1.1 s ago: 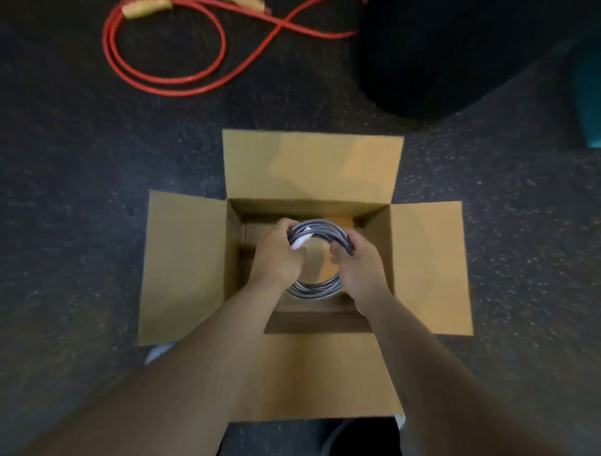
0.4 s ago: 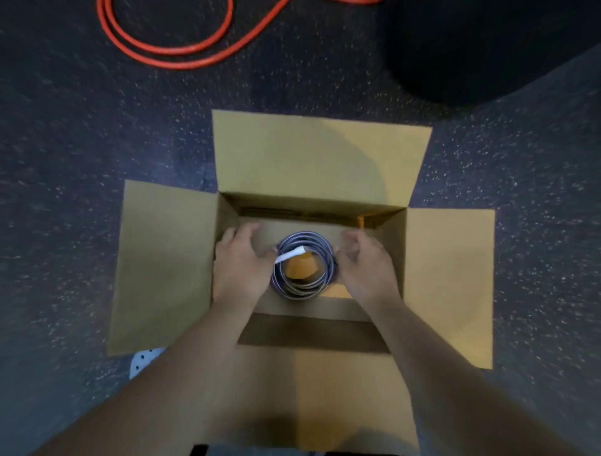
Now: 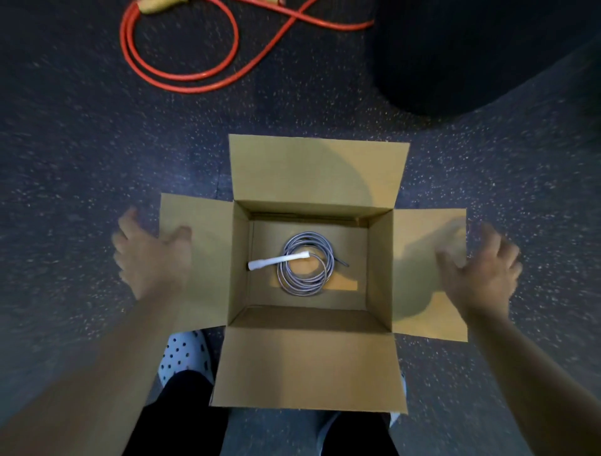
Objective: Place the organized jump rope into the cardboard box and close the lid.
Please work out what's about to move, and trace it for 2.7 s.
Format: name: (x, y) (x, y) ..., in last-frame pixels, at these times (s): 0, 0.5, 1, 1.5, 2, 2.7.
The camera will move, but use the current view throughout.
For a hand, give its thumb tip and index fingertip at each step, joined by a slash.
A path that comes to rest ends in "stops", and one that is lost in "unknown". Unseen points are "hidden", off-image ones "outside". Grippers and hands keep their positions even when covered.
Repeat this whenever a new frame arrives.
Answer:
left hand: (191, 230)/(150, 220) (292, 261)/(276, 232) (288, 281)/(279, 236) (324, 432)/(343, 335) (312, 338)/(291, 251) (300, 272)/(302, 241)
right hand: (432, 254)/(469, 242) (330, 263)/(347, 234) (338, 270)/(340, 234) (309, 174)/(320, 127) (315, 227)/(323, 206) (320, 272)/(326, 238)

